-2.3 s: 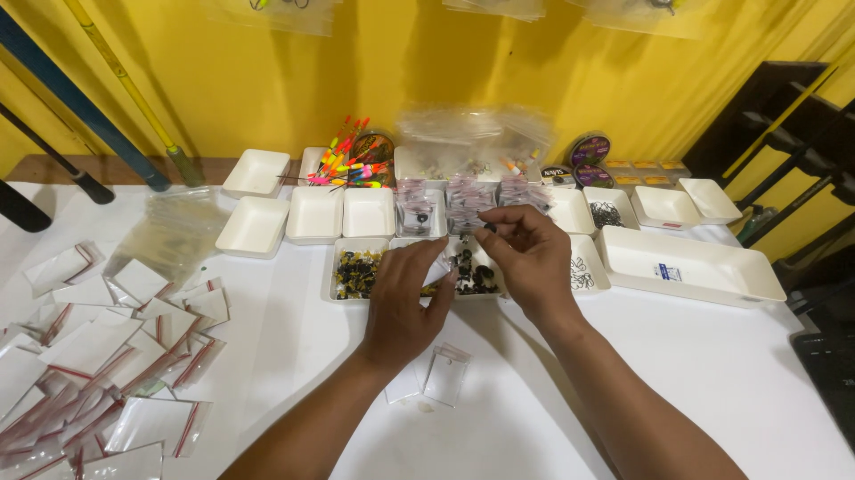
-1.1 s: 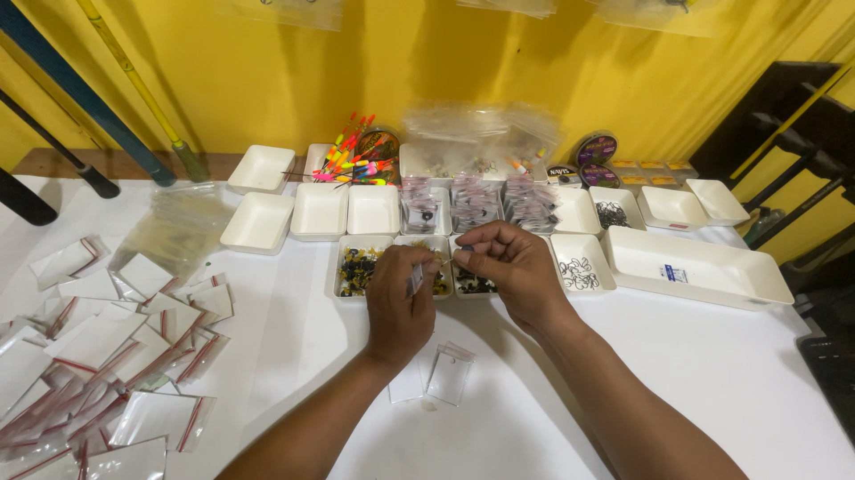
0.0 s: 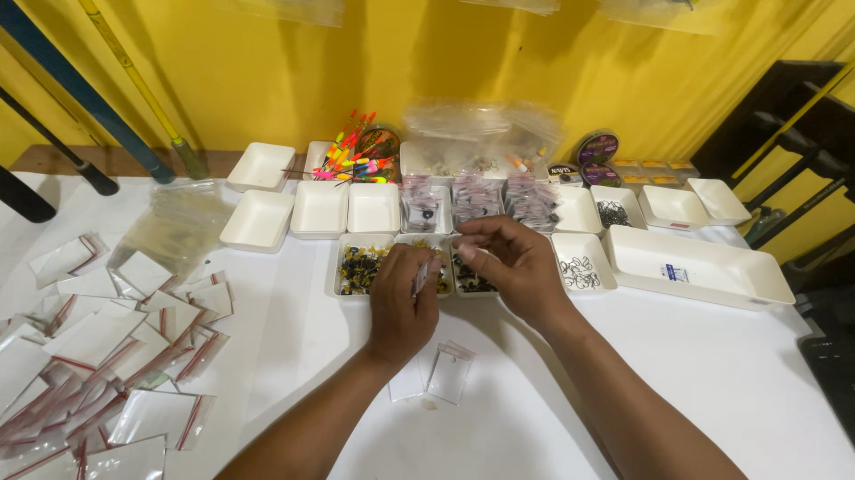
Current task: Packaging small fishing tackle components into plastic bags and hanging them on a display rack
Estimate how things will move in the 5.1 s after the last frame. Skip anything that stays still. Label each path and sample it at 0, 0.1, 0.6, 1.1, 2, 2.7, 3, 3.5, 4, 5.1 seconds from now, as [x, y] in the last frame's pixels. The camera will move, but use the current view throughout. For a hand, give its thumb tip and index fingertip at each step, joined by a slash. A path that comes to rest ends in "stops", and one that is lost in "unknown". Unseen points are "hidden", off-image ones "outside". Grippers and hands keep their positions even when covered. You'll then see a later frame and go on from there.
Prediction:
small zip bag with white card: [421, 276] [419, 276] [418, 276] [421, 274] [439, 274] [427, 257] [433, 262] stops
small black ring component: [457, 241] [447, 260] [452, 248] [454, 245] [481, 224] [464, 242] [458, 249] [448, 256] hidden hidden
left hand: [433, 257]/[438, 262] [429, 257]/[435, 261] [428, 258]/[433, 263] [445, 263]/[440, 252] [453, 293]/[450, 260] [437, 262]/[431, 229] [442, 267]/[438, 232] [447, 271]/[443, 233] stops
right hand: [456, 253]/[459, 228] [448, 269]/[452, 238] [457, 258]/[457, 242] [460, 253]/[464, 238] [482, 233]/[489, 220] [468, 244]/[468, 238] [464, 247]/[461, 245] [457, 255]/[452, 254] [453, 260]/[449, 251] [446, 262]/[444, 237]

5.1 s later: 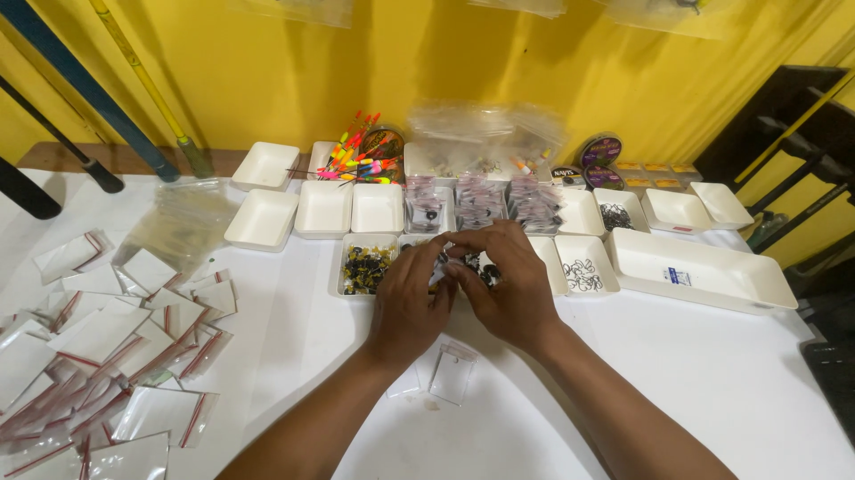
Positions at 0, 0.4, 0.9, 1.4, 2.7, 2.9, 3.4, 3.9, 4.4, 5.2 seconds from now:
small zip bag with white card: [440, 267] [440, 276] [447, 273] [451, 261] [420, 215] stops
small zip bag with white card: [452, 375] [452, 375] [452, 375] [452, 375] [452, 375] [452, 375] [452, 375] [446, 367] [479, 298] [473, 294]
left hand: [449, 273]/[450, 234] [447, 278]/[448, 249] [460, 282]/[461, 240] [462, 272]/[437, 221] [396, 255]/[396, 237] [401, 253]/[400, 239] [391, 243]/[387, 229] [404, 247]/[399, 234] [490, 319]/[472, 263] [483, 307]/[480, 270]
right hand: [449, 263]/[448, 237] [449, 265]/[442, 246] [452, 271]/[456, 228] [471, 253]/[475, 215] [429, 222]/[420, 198] [428, 227]/[423, 189] [459, 336]/[448, 324] [460, 357]/[445, 344] [490, 303]/[488, 269] [497, 293]/[495, 246]

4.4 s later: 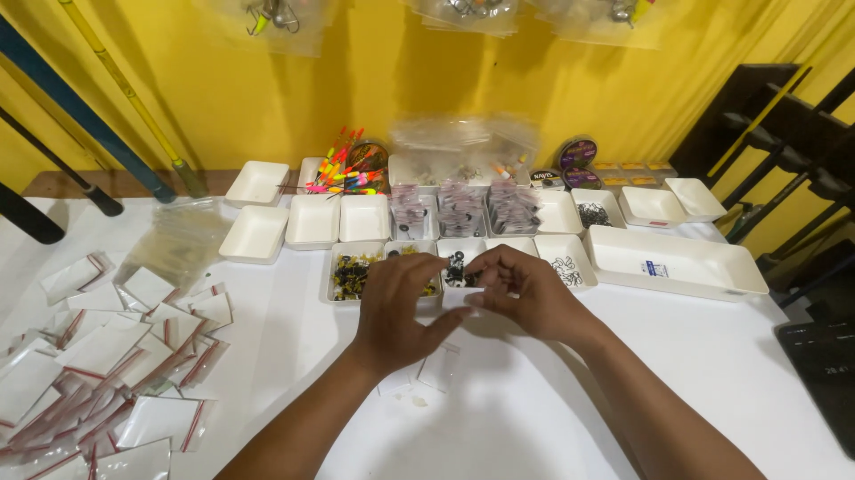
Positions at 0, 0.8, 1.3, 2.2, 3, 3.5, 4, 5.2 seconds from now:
small zip bag with white card: [462, 296] [456, 292] [447, 288] [449, 286] [424, 265] [433, 272] stops
small black ring component: hidden hidden hidden hidden hidden [472, 266] [473, 262] [449, 259]
left hand: [468, 313]/[449, 262] [466, 304]/[460, 269] [458, 293]/[449, 265] [459, 290]/[457, 264] [436, 269]/[419, 244] [444, 276]/[432, 249] [451, 285]/[443, 257] [449, 279]/[438, 250]
right hand: [472, 300]/[469, 268] [479, 290]/[474, 246] [473, 283]/[470, 274] [457, 298]/[452, 286] [492, 263]/[487, 251] [478, 277]/[479, 264] [483, 267]/[485, 260] [458, 262]/[460, 247]

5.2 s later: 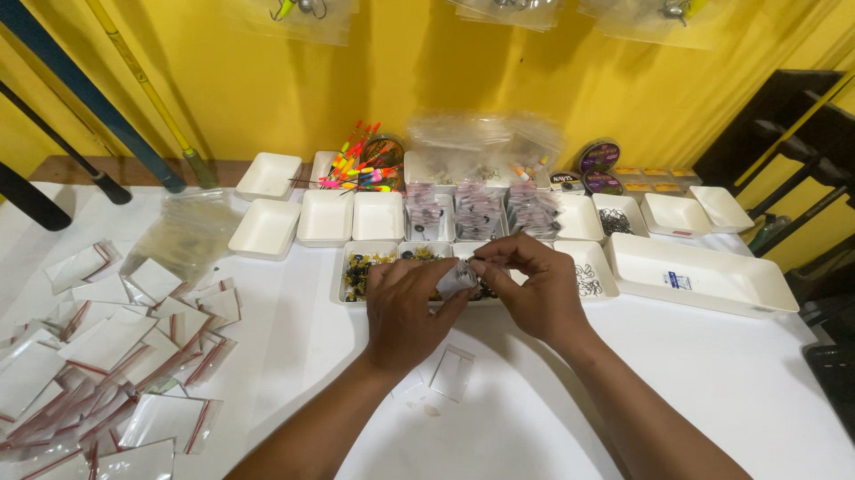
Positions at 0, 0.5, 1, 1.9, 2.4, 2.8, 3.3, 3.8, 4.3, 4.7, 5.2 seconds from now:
small zip bag with white card: [456, 280] [453, 279] [449, 278] [451, 274] [460, 272] [460, 228] [421, 214] [423, 216] [429, 220] stops
small zip bag with white card: [452, 372] [452, 372] [452, 372] [452, 372] [452, 372] [452, 372] [452, 372] [452, 372] [452, 372] [448, 355] [495, 288]
left hand: [469, 285]/[458, 255] [464, 287]/[454, 257] [460, 283]/[448, 256] [463, 284]/[449, 256] [462, 282]/[443, 253] [373, 253]/[390, 251] [378, 257]/[394, 252] [378, 257]/[392, 252] [384, 257]/[400, 256] [430, 278]/[439, 271] [501, 317]/[499, 281]
right hand: [478, 268]/[481, 252] [473, 273]/[468, 261] [478, 270]/[474, 248] [471, 277]/[477, 241] [482, 262]/[482, 260] [464, 220]/[464, 217] [428, 226]/[432, 221] [445, 229]/[441, 215] [463, 367]/[442, 343] [480, 349]/[465, 335] [494, 308]/[485, 256]

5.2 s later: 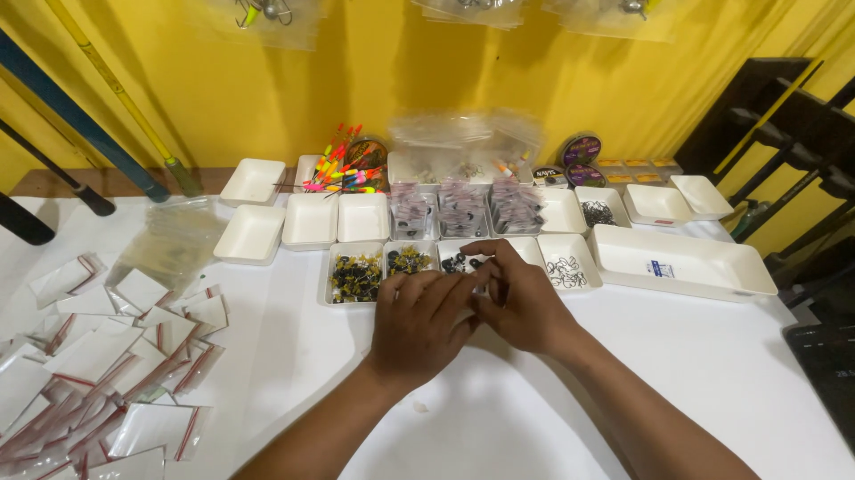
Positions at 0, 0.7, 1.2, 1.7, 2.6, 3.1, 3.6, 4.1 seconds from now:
small zip bag with white card: [478, 283] [454, 284] [448, 287] [451, 287] stops
left hand: [484, 310]/[480, 275] [458, 289]/[454, 264] [461, 289]/[454, 264] [462, 290]/[456, 266] [463, 290]/[461, 261] [451, 284]/[455, 269] [441, 280]/[453, 260] [458, 295]/[461, 264]
right hand: [478, 302]/[467, 251] [465, 302]/[472, 244] [468, 285]/[465, 282] [461, 292]/[470, 285] [465, 284]/[474, 281] [464, 280]/[468, 277] [465, 280]/[463, 288] [460, 280]/[459, 291]

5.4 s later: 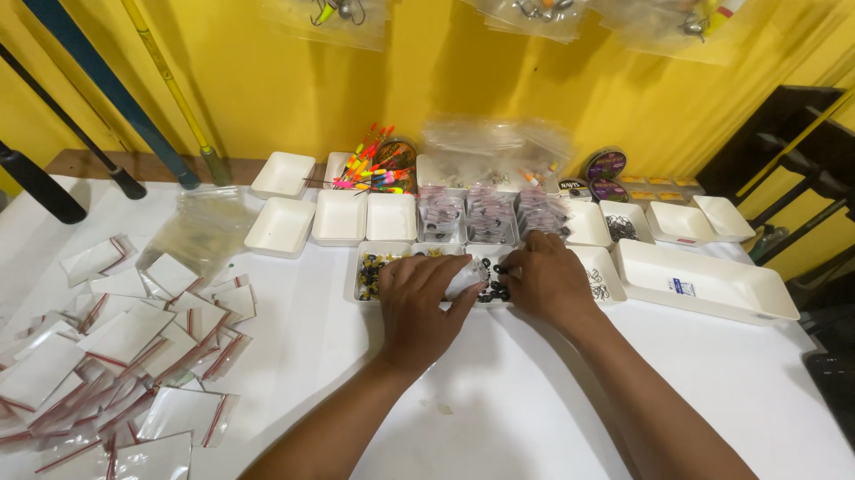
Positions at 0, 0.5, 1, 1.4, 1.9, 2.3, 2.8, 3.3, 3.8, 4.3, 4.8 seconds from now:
small zip bag with white card: [465, 279] [471, 281] [469, 282] [473, 287] [469, 283] [469, 283] [468, 284] [467, 282] [474, 286] [474, 243] [438, 225]
small black ring component: [498, 268] [517, 260] [524, 247] [509, 252] [486, 265] [483, 271] hidden hidden hidden hidden hidden
left hand: [477, 284]/[469, 258] [481, 291]/[477, 262] [482, 290]/[475, 259] [489, 293]/[482, 262] [483, 292]/[474, 263] [482, 290]/[473, 262] [481, 291]/[473, 263] [481, 291]/[471, 260] [491, 299]/[481, 264] [400, 257]/[408, 239] [404, 262]/[417, 244]
right hand: [507, 277]/[509, 269] [520, 268]/[522, 259] [519, 258]/[525, 239] [509, 262]/[515, 249] [493, 275]/[493, 265] [496, 278]/[491, 261] [498, 284]/[494, 258] [489, 282]/[489, 257] [487, 284]/[487, 283] [488, 241]/[494, 239] [447, 235]/[451, 231]

